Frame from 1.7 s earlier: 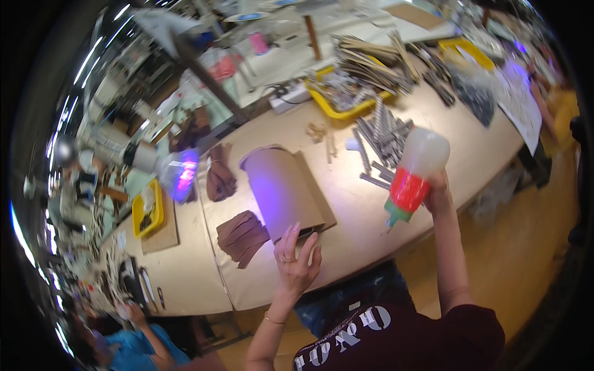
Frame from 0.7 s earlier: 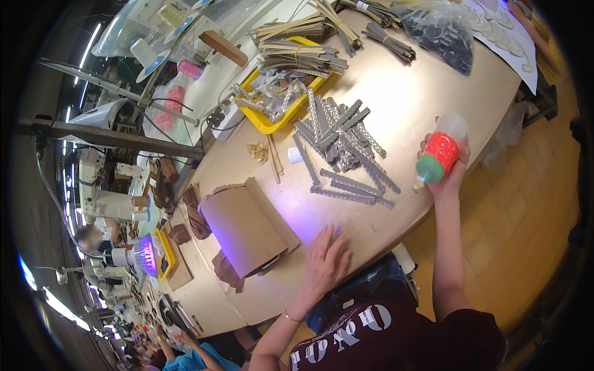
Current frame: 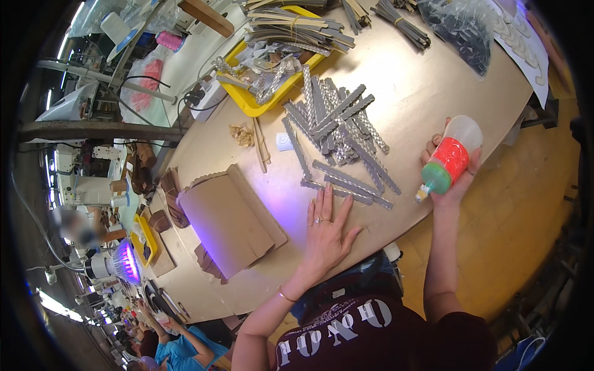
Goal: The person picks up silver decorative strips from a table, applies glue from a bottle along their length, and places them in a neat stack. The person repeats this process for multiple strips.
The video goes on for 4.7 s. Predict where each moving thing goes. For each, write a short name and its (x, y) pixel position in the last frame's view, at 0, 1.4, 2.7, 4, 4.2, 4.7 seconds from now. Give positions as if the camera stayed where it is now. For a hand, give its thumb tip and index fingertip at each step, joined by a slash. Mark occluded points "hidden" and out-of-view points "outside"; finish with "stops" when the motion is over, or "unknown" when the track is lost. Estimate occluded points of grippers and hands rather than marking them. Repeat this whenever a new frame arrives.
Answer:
glue bottle with red label and green cap: (451, 156) (428, 132) (458, 131) (387, 228) (386, 223) (386, 221)
silver decorative strip: (297, 147) (297, 147) (344, 232) (352, 224) stops
left hand: (357, 228)/(349, 196) (265, 240)/(257, 237) (354, 271)/(338, 240) (368, 260)/(350, 230) stops
right hand: (480, 147)/(445, 121) (374, 141)/(395, 123) (441, 139)/(468, 135) (381, 222)/(407, 203) (378, 214)/(406, 195) (376, 211)/(406, 198)

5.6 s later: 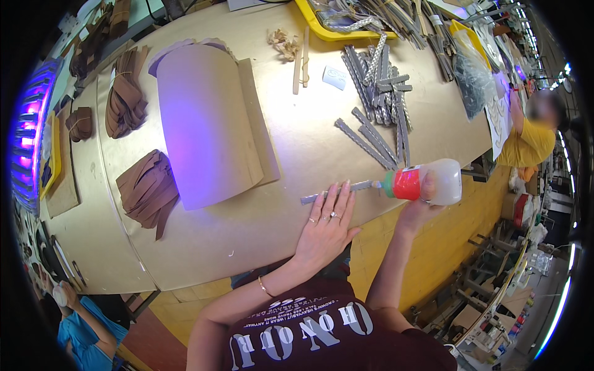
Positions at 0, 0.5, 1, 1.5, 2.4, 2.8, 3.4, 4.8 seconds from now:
glue bottle with red label and green cap: (420, 183) (416, 182) (408, 186) (357, 199) (369, 195) (377, 193) (425, 187) (419, 178)
silver decorative strip: (336, 191) (336, 191) (331, 193) (331, 193) (331, 192) (331, 192) (338, 191) (321, 212)
silver decorative strip: (363, 144) (363, 144) (363, 144) (363, 144) (363, 144) (363, 144) (363, 144) (339, 146)
left hand: (356, 230)/(350, 194) (357, 229)/(350, 194) (323, 235)/(308, 200) (318, 234)/(301, 200) (319, 232)/(300, 198) (319, 232)/(300, 199) (313, 227)/(302, 199) (327, 215)/(318, 170)
right hand: (428, 173)/(435, 168) (410, 173)/(425, 169) (400, 178)/(418, 171) (328, 201)/(360, 179) (340, 193)/(382, 176) (345, 194)/(394, 178) (445, 186)/(439, 174) (428, 177)/(429, 163)

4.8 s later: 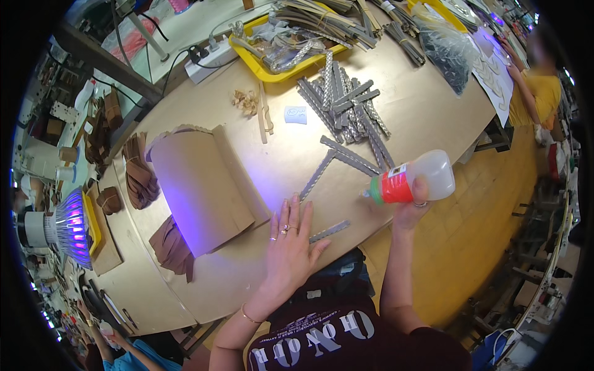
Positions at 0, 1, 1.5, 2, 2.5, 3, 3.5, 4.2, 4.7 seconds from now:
glue bottle with red label and green cap: (411, 181) (383, 162) (375, 165) (372, 170) (352, 188) (318, 224) (368, 177) (375, 171) (422, 173)
silver decorative strip: (316, 176) (312, 207) (311, 209) (309, 209) (309, 210) (324, 191) (310, 206) (311, 205) (314, 200)
left hand: (326, 240)/(307, 202) (310, 262)/(296, 237) (305, 263)/(285, 238) (304, 262)/(284, 238) (305, 261)/(285, 236) (308, 259)/(286, 234) (308, 259)/(286, 232) (306, 260)/(283, 233) (307, 229)/(300, 208)
right hand: (417, 178)/(420, 161) (370, 161)/(394, 139) (363, 163)/(383, 144) (357, 167)/(378, 148) (335, 194)/(353, 168) (298, 241)/(299, 212) (352, 174)/(373, 156) (358, 169)/(380, 151) (448, 163)/(412, 148)

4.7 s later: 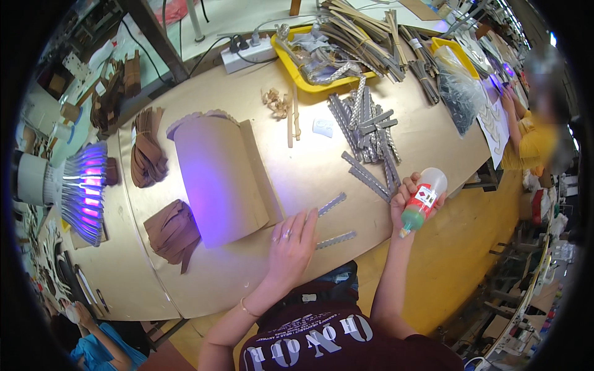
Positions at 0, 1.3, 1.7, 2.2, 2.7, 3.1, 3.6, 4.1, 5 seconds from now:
glue bottle with red label and green cap: (423, 198) (352, 207) (426, 202) (428, 208) (408, 205) (395, 208) (406, 191) (389, 179) (396, 178)
silver decorative strip: (325, 209) hidden (320, 227) (320, 229) stops
silver decorative strip: (371, 185) (371, 185) (371, 185) (373, 189) (344, 206) (333, 211) (328, 208) stops
left hand: (313, 236)/(312, 214) (307, 232)/(309, 207) (302, 244)/(304, 217) (351, 192)/(357, 176) (320, 214)/(318, 207) (308, 223)/(305, 215) (307, 233)/(301, 223) (300, 241)/(296, 232) (301, 239)/(299, 231)
right hand: (446, 193)/(418, 176) (327, 209)/(367, 182) (444, 198)/(426, 183) (449, 207)/(427, 186) (430, 200)/(404, 182) (415, 191)/(383, 182) (399, 186)/(417, 173) (378, 172)/(394, 163) (387, 169)/(402, 162)

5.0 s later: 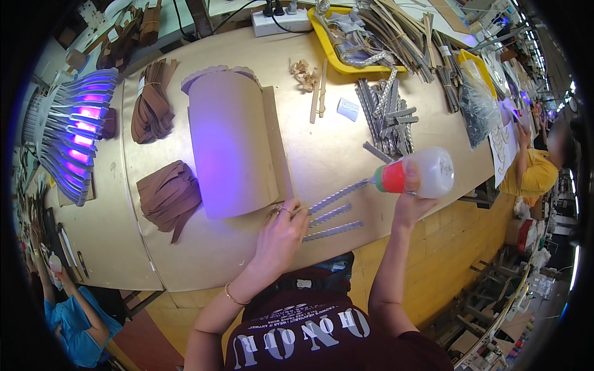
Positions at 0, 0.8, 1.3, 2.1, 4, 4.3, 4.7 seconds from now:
glue bottle with red label and green cap: (413, 174) (350, 207) (382, 190) (395, 177) (420, 208) (419, 205) (428, 207)
silver decorative strip: (338, 195) (336, 197) (334, 199) (341, 194) (240, 245) stops
silver decorative strip: (380, 154) (380, 154) (380, 154) (380, 154) (393, 169) (379, 169) (379, 169)
left hand: (305, 221)/(305, 212) (305, 222)/(305, 212) (310, 220)/(309, 208) (318, 212)/(314, 207) (361, 163)/(367, 153) (330, 179)/(329, 172) (343, 232)/(337, 199)
right hand: (407, 164)/(420, 160) (319, 213)/(361, 186) (357, 190)/(397, 174) (380, 171)/(410, 163) (439, 211)/(426, 190) (441, 207)/(422, 184) (450, 210)/(429, 185)

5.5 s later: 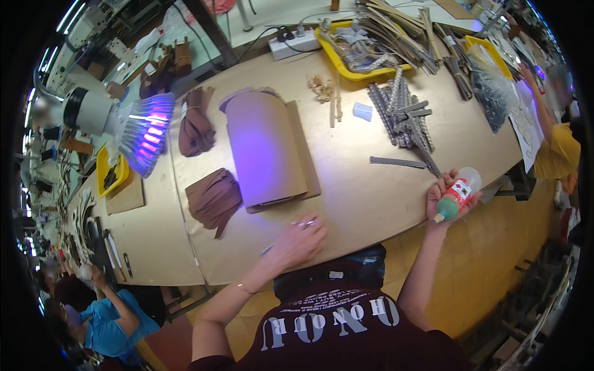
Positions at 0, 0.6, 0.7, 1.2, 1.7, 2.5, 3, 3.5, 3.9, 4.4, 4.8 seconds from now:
glue bottle with red label and green cap: (458, 195) (448, 194) (448, 197) (443, 192) (420, 198) (409, 198) (385, 206) (424, 198) (384, 210) (462, 196) (462, 194)
silver decorative strip: (318, 236) (279, 248) stops
silver decorative strip: (311, 227) (277, 243) stops
silver decorative strip: (398, 162) (401, 162) (399, 167) (380, 201) (374, 202) (359, 204) (347, 208) (367, 203) (370, 202) (373, 201) (374, 210)
left hand: (320, 242)/(321, 230) (389, 188)/(389, 158) (388, 195)/(386, 162) (369, 241)/(362, 201) (372, 240)/(363, 200) (352, 234)/(342, 205) (354, 235)/(342, 207) (356, 236)/(341, 209) (354, 236)/(341, 207) (352, 226)/(341, 203) (353, 226)/(351, 217)
right hand: (480, 195)/(455, 171) (472, 196)/(452, 174) (471, 197)/(455, 178) (430, 184)/(452, 179) (404, 191)/(429, 183) (387, 198)/(422, 182) (358, 210)/(394, 189) (412, 190)/(430, 186) (357, 214)/(394, 193) (476, 192)/(472, 183) (481, 193)/(468, 178)

